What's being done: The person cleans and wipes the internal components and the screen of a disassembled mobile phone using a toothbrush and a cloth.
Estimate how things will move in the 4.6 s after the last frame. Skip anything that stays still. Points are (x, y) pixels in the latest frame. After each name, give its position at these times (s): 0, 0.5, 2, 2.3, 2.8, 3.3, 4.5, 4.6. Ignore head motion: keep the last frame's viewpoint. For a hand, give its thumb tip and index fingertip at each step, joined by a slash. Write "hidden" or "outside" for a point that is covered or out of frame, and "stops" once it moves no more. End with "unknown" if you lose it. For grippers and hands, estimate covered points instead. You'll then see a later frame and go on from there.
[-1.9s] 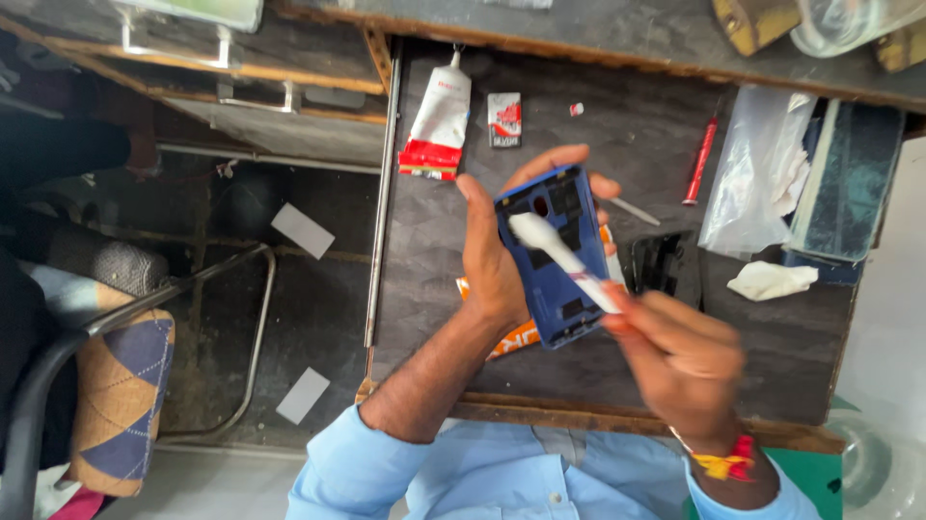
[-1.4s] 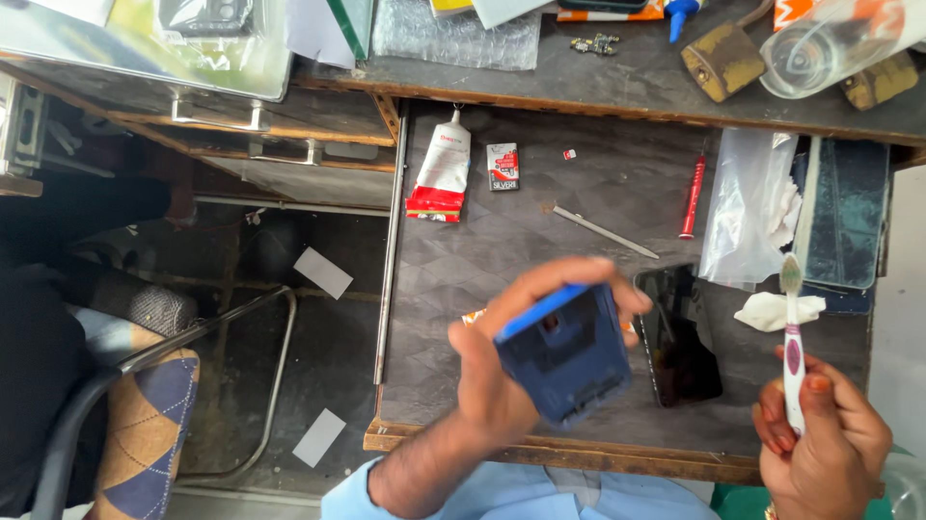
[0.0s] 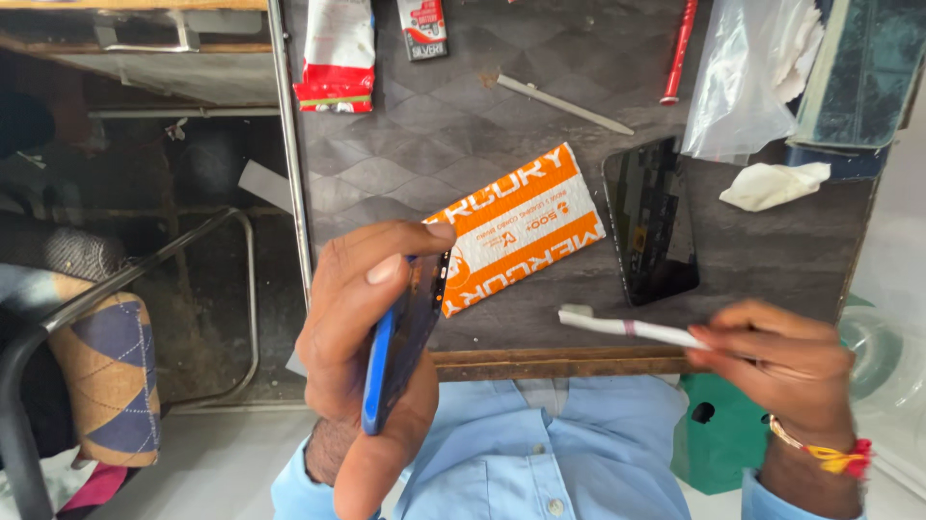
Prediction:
blue phone back cover: (405, 335) (397, 229) (497, 210) (491, 195) (500, 208) (502, 210) (533, 245) (527, 240)
white and purple toothbrush: (644, 329) (730, 305) (777, 265) stops
small white cloth: (773, 185) (773, 185) (534, 268) (509, 287) (515, 257) (517, 272) (518, 216) (518, 258)
left hand: outside/(393, 266) (178, 349)/(339, 151) (360, 114)/(511, 85) (356, 123)/(495, 80) (373, 128)/(518, 99) (373, 129)/(525, 106) (402, 125)/(577, 137) (393, 125)/(572, 135)
right hand: (698, 350)/(704, 330) (779, 328)/(793, 307) (572, 269)/(539, 246) (532, 287)/(515, 267) (518, 283)/(500, 260) (512, 359)/(512, 292) (497, 348)/(490, 252) (505, 376)/(491, 290)

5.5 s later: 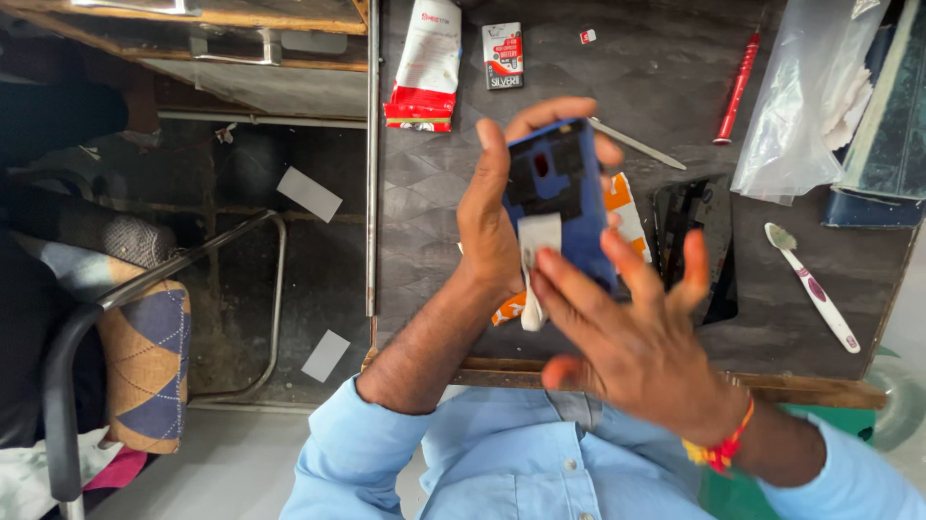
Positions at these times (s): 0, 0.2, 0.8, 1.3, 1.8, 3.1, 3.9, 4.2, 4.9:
blue phone back cover: (561, 211) (556, 204) (561, 218) (546, 202) (557, 213) (567, 230) (556, 221) (549, 214) (491, 248)
small white cloth: (537, 257) (556, 289) (557, 237) (573, 259) (571, 204) (568, 160) (613, 308) (561, 291) (622, 352)
left hand: (464, 129)/(581, 119) (465, 135)/(561, 112) (466, 140)/(564, 119) (449, 141)/(549, 106) (471, 149)/(567, 119) (462, 151)/(578, 128) (459, 141)/(582, 120) (449, 141)/(574, 113) (489, 133)/(537, 142)
right hand: (539, 376)/(543, 280) (559, 395)/(555, 306) (561, 316)/(589, 214) (591, 380)/(599, 274) (560, 321)/(577, 226) (577, 307)/(571, 242) (632, 296)/(624, 283) (595, 328)/(575, 301) (647, 343)/(632, 338)

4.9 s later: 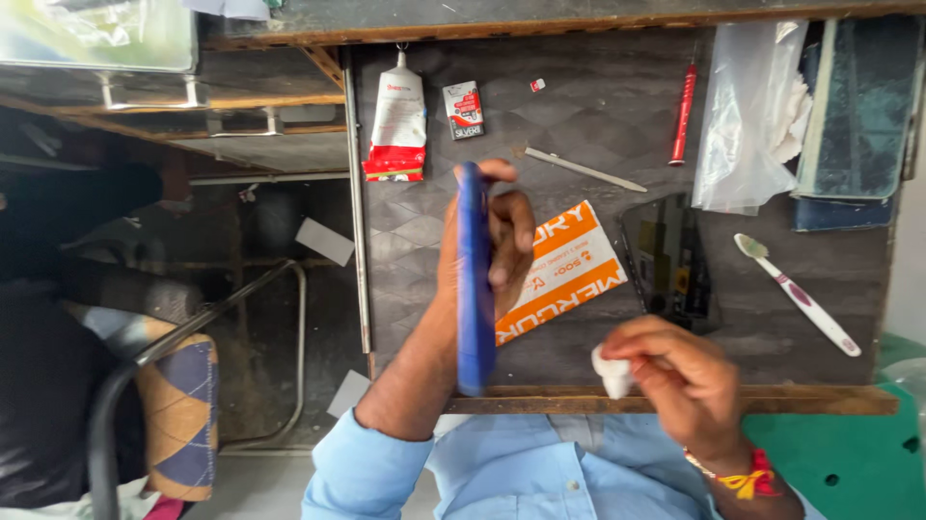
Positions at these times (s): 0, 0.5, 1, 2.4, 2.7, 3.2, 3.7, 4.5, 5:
blue phone back cover: (475, 277) (480, 277) (513, 281) (534, 261) (532, 269) (509, 256) (499, 247) (858, 137) (842, 125)
small white cloth: (612, 371) (546, 396) (539, 329) (525, 302) (557, 212) (526, 312) (534, 308) (881, 227) (717, 283)
left hand: (463, 175)/(510, 178) (485, 182)/(552, 207) (496, 189)/(564, 182) (472, 175)/(577, 136) (465, 177)/(576, 137) (431, 185)/(522, 113) (435, 183)/(494, 139) (521, 201)/(526, 160) (514, 196)/(525, 166)
right hand: (636, 360)/(620, 357) (537, 402)/(535, 383) (513, 371)/(506, 347) (526, 428)/(501, 314) (529, 356)/(528, 242) (522, 431)/(506, 321) (496, 376)/(510, 327) (904, 181)/(915, 186) (630, 317)/(739, 259)

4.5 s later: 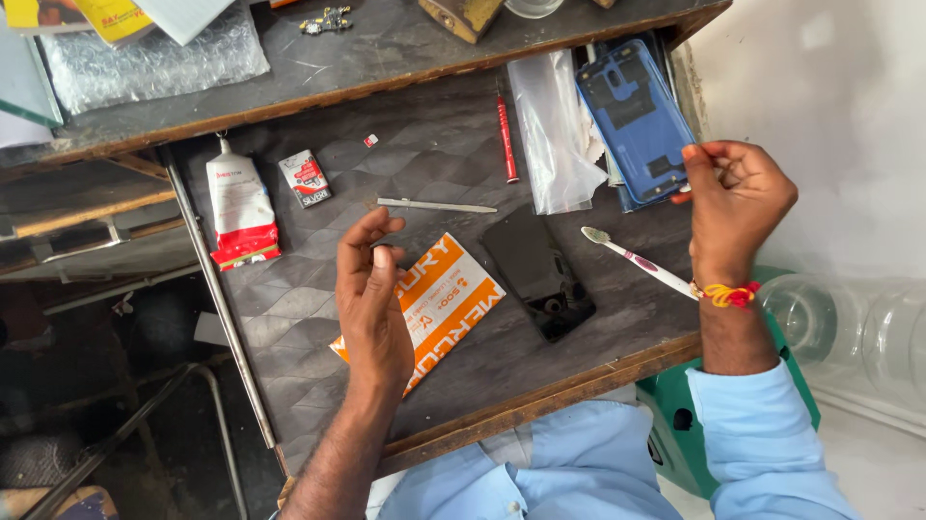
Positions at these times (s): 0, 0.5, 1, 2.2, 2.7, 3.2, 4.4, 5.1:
small white cloth: (689, 185) (582, 269) (585, 269) (585, 296) (559, 292) (467, 316) (416, 288) (461, 294)
black phone: (538, 273) (540, 270) (541, 273) (424, 308) (427, 306) (427, 286) (414, 272) (414, 280)
left hand: (380, 252)/(379, 212) (372, 250)/(378, 218) (385, 252)/(385, 222) (336, 282)/(474, 222) (346, 267)/(473, 225) (336, 245)/(432, 193) (326, 252)/(424, 189) (317, 250)/(408, 185)
right hand: (689, 146)/(699, 147) (525, 323)/(591, 245) (541, 313)/(585, 240) (589, 283)/(587, 272) (559, 290)/(560, 272) (481, 391)/(470, 330) (426, 407)/(407, 300) (472, 406)/(460, 310)

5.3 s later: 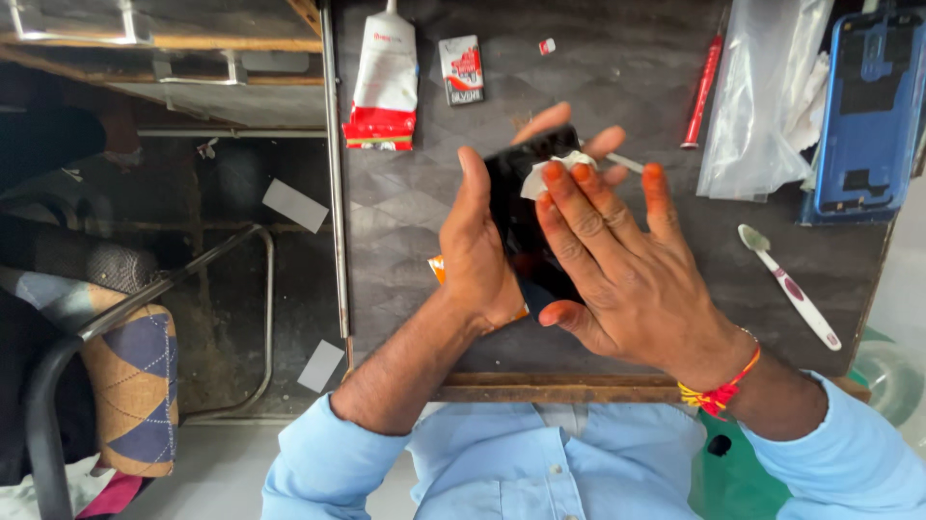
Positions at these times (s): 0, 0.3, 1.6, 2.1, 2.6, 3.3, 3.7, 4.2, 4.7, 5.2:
small white cloth: (553, 173) (553, 265) (573, 167) (572, 308) (572, 306) (568, 311) (582, 291) (635, 344) (600, 315) (673, 321)
black phone: (538, 217) (551, 213) (548, 244) (568, 253) (566, 254) (560, 265) (546, 232) (534, 235) (536, 237) (546, 240)
left hand: (452, 149)/(562, 115) (462, 150)/(572, 117) (474, 165)/(588, 122) (473, 192)/(614, 161) (477, 189)/(609, 168) (459, 216)/(600, 195) (439, 166)/(564, 132) (440, 161)/(527, 131) (444, 158)/(542, 136) (452, 157)/(551, 136)
right hand: (540, 332)/(550, 222) (537, 384)/(540, 283) (536, 318)/(557, 195) (548, 361)/(556, 321) (550, 348)/(550, 318) (548, 349)/(542, 327) (561, 336)/(566, 309) (653, 344)/(667, 334) (612, 316)/(611, 314) (685, 317)/(700, 321)

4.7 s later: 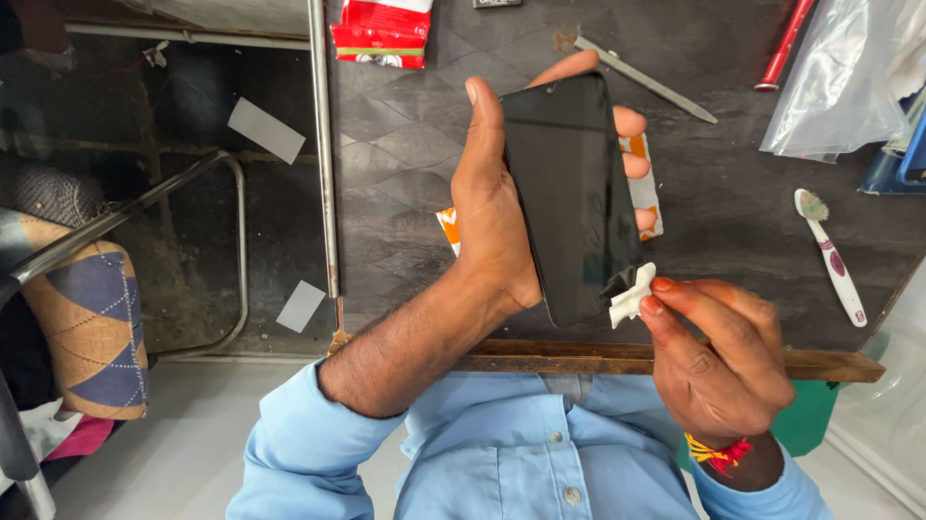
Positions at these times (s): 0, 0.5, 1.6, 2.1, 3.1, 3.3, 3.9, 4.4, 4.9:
small white cloth: (632, 295) (715, 306) (578, 319) (628, 319) (592, 222) (600, 193) (685, 151) (695, 164) (642, 243)
black phone: (570, 199) (580, 203) (578, 199) (587, 211) (620, 226) (620, 237) (625, 249) (618, 248) (606, 216)
left hand: (461, 88)/(592, 65) (470, 86)/(601, 66) (477, 89)/(597, 76) (489, 91)/(621, 82) (494, 123)/(670, 118) (522, 128)/(684, 128) (574, 152)/(685, 130) (609, 150)/(676, 113) (534, 111)/(630, 68)
right hand: (644, 295)/(649, 297) (732, 303)/(748, 308) (574, 333)/(578, 322) (637, 337)/(646, 331) (608, 259)/(587, 230) (612, 221)/(591, 194) (696, 186)/(679, 140) (699, 190)/(706, 158) (649, 255)/(654, 240)

